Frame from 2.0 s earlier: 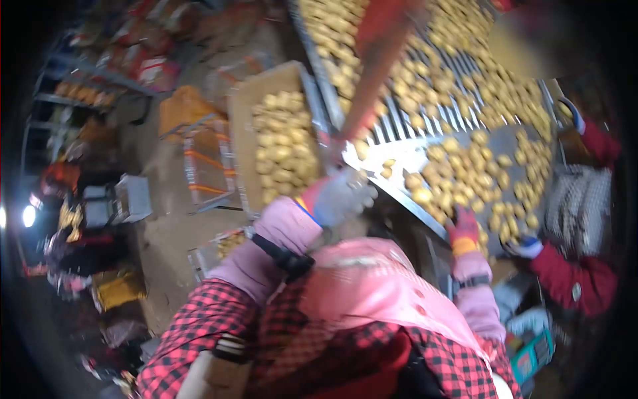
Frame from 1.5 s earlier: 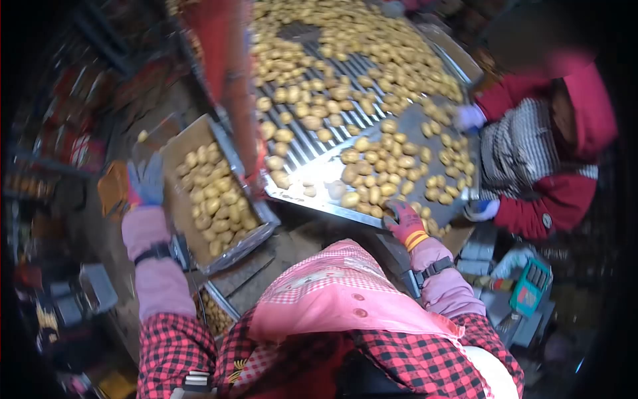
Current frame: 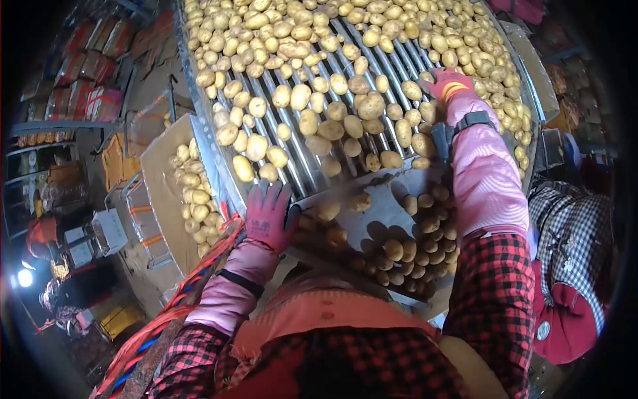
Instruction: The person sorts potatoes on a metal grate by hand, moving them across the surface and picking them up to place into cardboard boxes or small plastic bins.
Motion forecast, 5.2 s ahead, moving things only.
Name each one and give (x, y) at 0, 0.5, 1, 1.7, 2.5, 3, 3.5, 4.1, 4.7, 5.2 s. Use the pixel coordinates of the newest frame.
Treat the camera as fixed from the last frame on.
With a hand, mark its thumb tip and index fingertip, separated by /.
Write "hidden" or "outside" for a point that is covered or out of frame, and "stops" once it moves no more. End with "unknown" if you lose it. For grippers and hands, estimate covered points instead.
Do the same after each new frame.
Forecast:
long yellow potato: hidden hidden hidden (359, 218) (328, 238) (263, 266) (144, 263) hidden hidden hidden
left hand: (296, 211)/(287, 188) (297, 213)/(288, 188) (300, 217)/(292, 191) (299, 214)/(293, 192) (323, 232)/(354, 233) (253, 277)/(263, 269) (138, 271)/(141, 259) (273, 271)/(277, 244) (318, 281)/(332, 265) (179, 242)/(191, 239)
right hand: (418, 81)/(432, 68) (385, 123)/(387, 96) (376, 197)/(377, 182) (475, 157)/(495, 142) (420, 162)/(436, 142) (284, 329)/(276, 320) (282, 313)/(284, 290) (381, 290)/(400, 273) (363, 246)/(381, 224) (304, 291)/(306, 270)

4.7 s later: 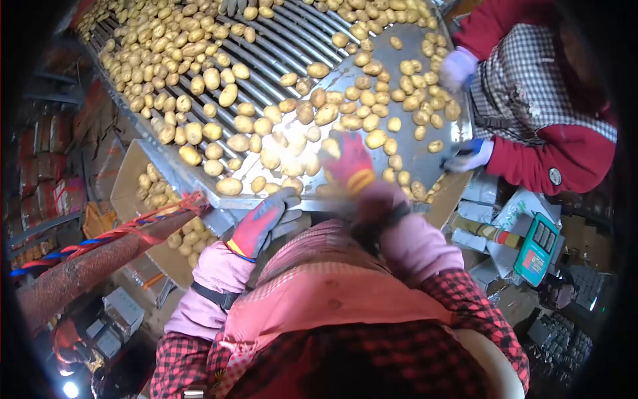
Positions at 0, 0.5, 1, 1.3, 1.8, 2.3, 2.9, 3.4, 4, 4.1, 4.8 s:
left hand: (277, 203)/(290, 191) (163, 254)/(174, 249) (281, 207)/(264, 169) (331, 155)/(330, 126) (297, 171)/(295, 141) (247, 165)/(226, 140) (243, 161)/(226, 140) (243, 160)/(226, 138) (245, 162)/(227, 140) (243, 158)/(224, 137) (246, 163)/(229, 143)
right hand: (315, 166)/(320, 138) (279, 232)/(270, 209) (385, 197)/(391, 180) (381, 205)/(387, 184) (356, 128)/(368, 104) (397, 181)/(407, 163) (397, 113)/(406, 100) (391, 101)/(403, 86) (393, 101)/(404, 85) (394, 94)/(405, 84) (304, 119)/(297, 111)

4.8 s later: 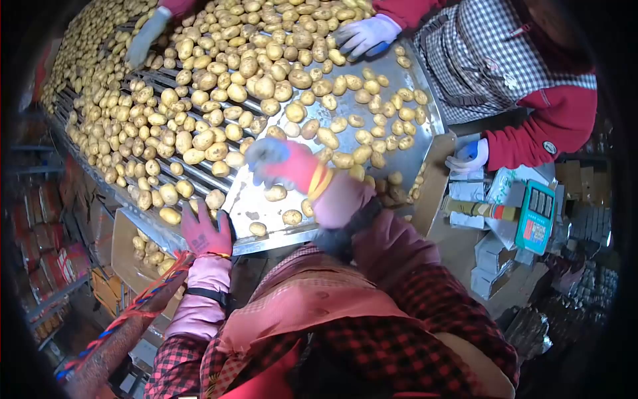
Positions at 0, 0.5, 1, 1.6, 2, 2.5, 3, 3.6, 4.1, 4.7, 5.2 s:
left hand: (221, 214)/(200, 199) (220, 216)/(200, 202) (218, 216)/(196, 201) (254, 229)/(241, 210) (216, 217)/(194, 201) (215, 216)/(195, 202) (215, 218)/(198, 204) (245, 275)/(259, 261) (116, 322)/(116, 316) (143, 256)/(130, 250) (150, 240)/(112, 229)
right hand: (255, 170)/(248, 162) (340, 143)/(344, 129) (301, 111)/(314, 102) (319, 179)/(317, 153) (243, 60)/(248, 38) (250, 76)/(246, 62) (281, 82)/(268, 67) (266, 265)/(249, 239) (318, 268)/(310, 242) (374, 281)/(375, 254) (304, 215)/(292, 193)

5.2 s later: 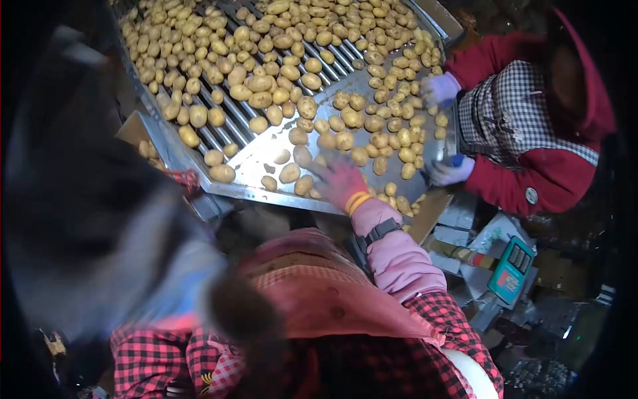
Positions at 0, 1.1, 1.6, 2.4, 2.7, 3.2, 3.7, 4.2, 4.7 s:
small yellow potato: hidden (302, 163) (295, 165) (253, 184) (234, 191) (187, 250) hidden hidden hidden
left hand: (190, 118)/(160, 86) (297, 181)/(299, 161) (287, 177)/(291, 163) (243, 163)/(267, 158) (253, 202)/(255, 172) (184, 237)/(191, 224) (95, 197)/(91, 186) (246, 162)/(232, 134) (239, 149)/(228, 128)
right hand: (319, 186)/(317, 161) (372, 142)/(385, 130) (330, 116)/(333, 100) (324, 93)/(327, 81) (316, 103)/(314, 101) (260, 204)/(250, 172) (299, 226)/(302, 200) (306, 190)/(305, 161) (320, 77)/(325, 53)

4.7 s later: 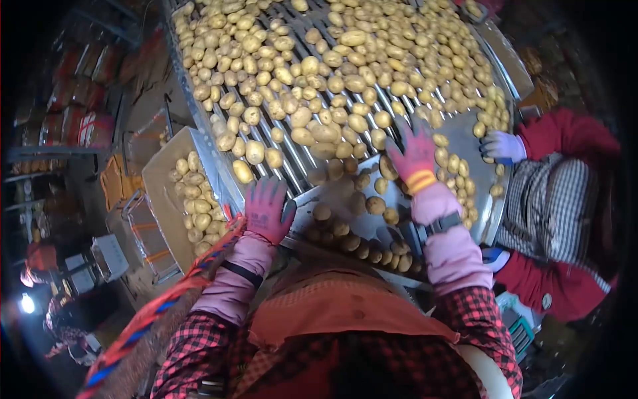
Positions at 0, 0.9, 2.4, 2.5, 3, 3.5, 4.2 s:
small round potato: hidden hidden (315, 244) (312, 253) (268, 280) hidden hidden
small oval potato: hidden hidden hidden hidden (274, 266) (122, 170) hidden
left hand: (293, 206)/(284, 183) (290, 206)/(283, 185) (325, 246)/(336, 230) (321, 252)/(331, 234) (270, 268)/(283, 256) (108, 190)/(119, 175) (290, 257)/(310, 257)
right hand: (389, 143)/(399, 118) (316, 183)/(310, 175) (341, 173)/(347, 158) (326, 162)/(336, 147) (350, 246)/(354, 230) (353, 275)/(357, 259) (371, 154)/(360, 141)

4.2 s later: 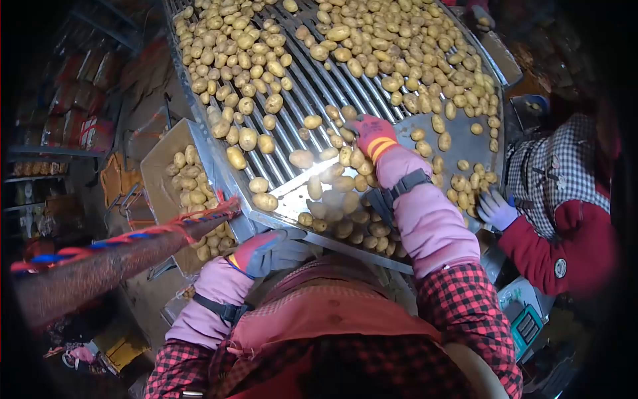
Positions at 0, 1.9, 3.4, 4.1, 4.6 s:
small yellow potato: hidden (283, 178) hidden (269, 178) (279, 197)
left hand: (279, 233)/(300, 236) (291, 171)/(296, 159) (252, 146)/(263, 153) (265, 157)/(285, 148) (242, 186)/(257, 182)
right hand: (361, 136)/(349, 125) (301, 130)/(292, 119) (266, 87)/(266, 69) (267, 164)/(263, 153) (240, 118)/(235, 102)

